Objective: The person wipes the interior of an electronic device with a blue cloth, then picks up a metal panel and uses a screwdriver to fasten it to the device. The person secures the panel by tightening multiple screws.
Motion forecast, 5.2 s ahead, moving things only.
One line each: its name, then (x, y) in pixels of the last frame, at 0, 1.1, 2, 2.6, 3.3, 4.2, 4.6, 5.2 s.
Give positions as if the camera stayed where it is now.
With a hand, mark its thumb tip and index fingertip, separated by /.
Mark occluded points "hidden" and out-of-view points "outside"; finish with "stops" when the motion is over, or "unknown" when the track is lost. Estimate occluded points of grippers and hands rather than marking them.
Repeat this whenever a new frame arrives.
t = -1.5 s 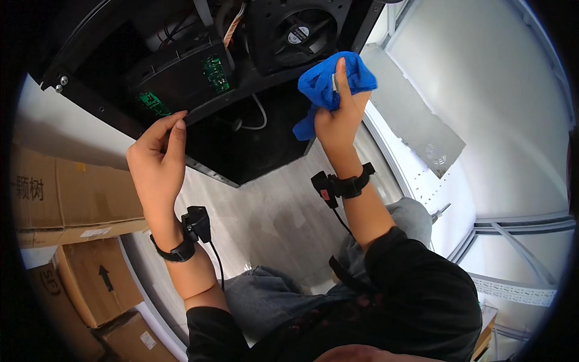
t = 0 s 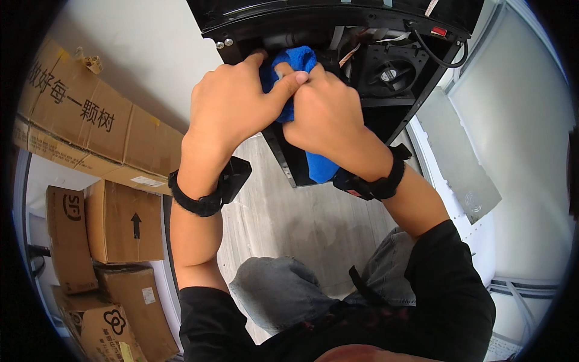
blue cloth: (291, 81) (304, 86) (323, 92) (299, 109) (300, 96) (412, 85) (400, 83) (377, 109)
left hand: (301, 78)/(257, 60) (314, 101)/(274, 56) (296, 62)/(274, 68) (286, 50)/(269, 83) (294, 52)/(278, 79) (366, 107)/(357, 73) (356, 118)/(357, 80) (345, 114)/(356, 88)
right hand: (300, 111)/(284, 70) (312, 110)/(297, 67) (332, 111)/(317, 64) (316, 121)/(302, 109) (317, 106)/(306, 93) (416, 102)/(420, 61) (405, 100)/(402, 60) (393, 127)/(372, 100)

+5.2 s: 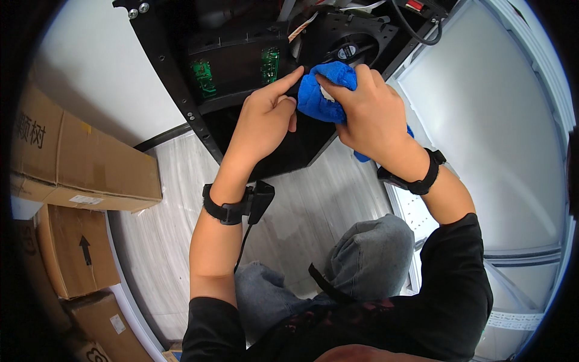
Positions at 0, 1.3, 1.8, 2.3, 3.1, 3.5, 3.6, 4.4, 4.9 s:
blue cloth: (327, 92) (350, 96) (349, 75) (354, 73) (333, 76) (332, 110) (335, 110) (348, 97) (357, 77)
right hand: (347, 112)/(323, 82) (353, 116)/(352, 77) (336, 88)/(352, 39) (366, 97)/(362, 53) (346, 94)/(337, 57) (325, 111)/(315, 76) (326, 115)/(317, 73) (347, 114)/(345, 68) (379, 95)/(371, 71)

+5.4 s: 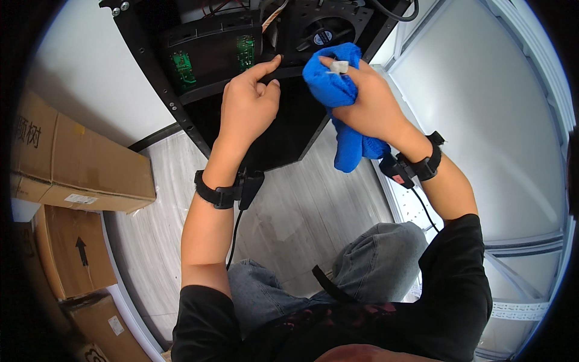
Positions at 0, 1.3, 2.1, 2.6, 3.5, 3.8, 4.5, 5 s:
blue cloth: (335, 86) (332, 106) (311, 77) (333, 76) (340, 97) (317, 82) (348, 62) (307, 134)
left hand: (273, 83)/(275, 61) (273, 83)/(274, 63) (274, 86)/(276, 64) (273, 82)/(274, 60) (273, 80)/(274, 59) (271, 84)/(270, 60) (287, 90)/(285, 69) (295, 105)/(299, 102)
right hand: (335, 104)/(323, 59) (317, 93)/(314, 79) (333, 98)/(324, 71) (352, 97)/(337, 64) (333, 92)/(331, 63) (312, 99)/(321, 51) (362, 62)/(359, 42) (310, 139)/(310, 138)

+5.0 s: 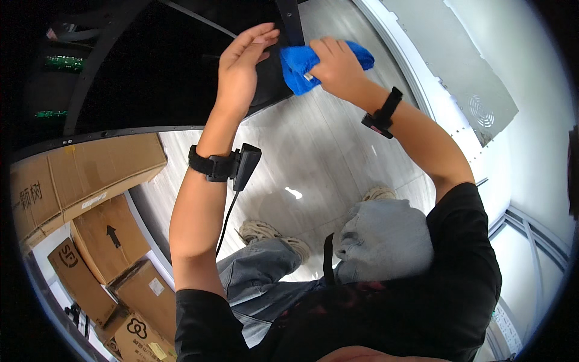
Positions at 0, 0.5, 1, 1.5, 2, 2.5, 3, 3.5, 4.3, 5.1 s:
blue cloth: (309, 65) (310, 72) (324, 89) (312, 105) (96, 136) (196, 117) (223, 123) (241, 119) (246, 89) (243, 101)
left hand: (259, 36)/(273, 27) (273, 53)/(283, 45) (290, 75)/(297, 56) (272, 91)/(275, 79) (136, 136)/(129, 120) (166, 131)/(166, 114) (194, 131)/(195, 119) (208, 138)/(201, 120) (246, 137)/(241, 126) (262, 136)/(246, 118)
right hand: (315, 71)/(314, 69) (314, 74)/(309, 70) (319, 93)/(317, 91) (320, 107)/(302, 100) (119, 126)/(78, 146) (208, 113)/(188, 119) (229, 119)/(223, 122) (242, 121)/(239, 123) (257, 94)/(246, 84) (251, 100)/(243, 98)

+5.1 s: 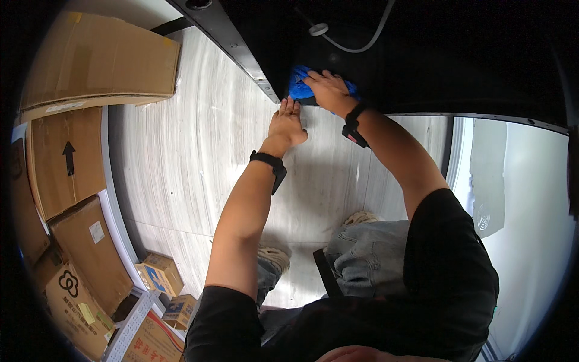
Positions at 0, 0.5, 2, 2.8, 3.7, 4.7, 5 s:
blue cloth: (308, 84) (315, 61) (359, 56) (321, 56) (335, 53) (325, 107) (297, 90)
right hand: (317, 89)/(309, 80) (305, 55)/(306, 55) (357, 62)/(362, 56) (323, 67)/(321, 56) (333, 61)/(333, 48) (330, 122)/(320, 102) (299, 100)/(291, 91)

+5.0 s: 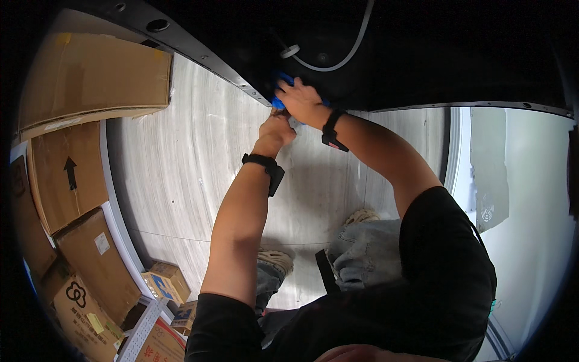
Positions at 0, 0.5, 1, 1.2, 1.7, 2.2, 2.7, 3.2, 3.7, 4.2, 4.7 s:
blue cloth: (288, 92) (298, 76) (291, 82) (289, 86) (297, 94) (314, 94) (345, 98) (351, 102) (352, 78) (350, 109) (340, 106)
left hand: (289, 130)/(288, 110) (292, 132)/(289, 105) (289, 131)/(288, 106) (286, 128)/(286, 113) (281, 131)/(280, 116) (286, 128)/(282, 105) (302, 125)/(301, 100) (310, 123)/(302, 100) (305, 127)/(307, 103) (301, 124)/(306, 99) (297, 127)/(302, 103)
right hand: (290, 102)/(282, 94) (285, 64)/(286, 66) (286, 80)/(282, 72) (286, 98)/(281, 91) (300, 109)/(288, 95) (312, 111)/(306, 93) (345, 121)/(343, 96) (343, 100)/(348, 100) (344, 82)/(361, 67) (343, 109)/(361, 89) (336, 110)/(341, 89)

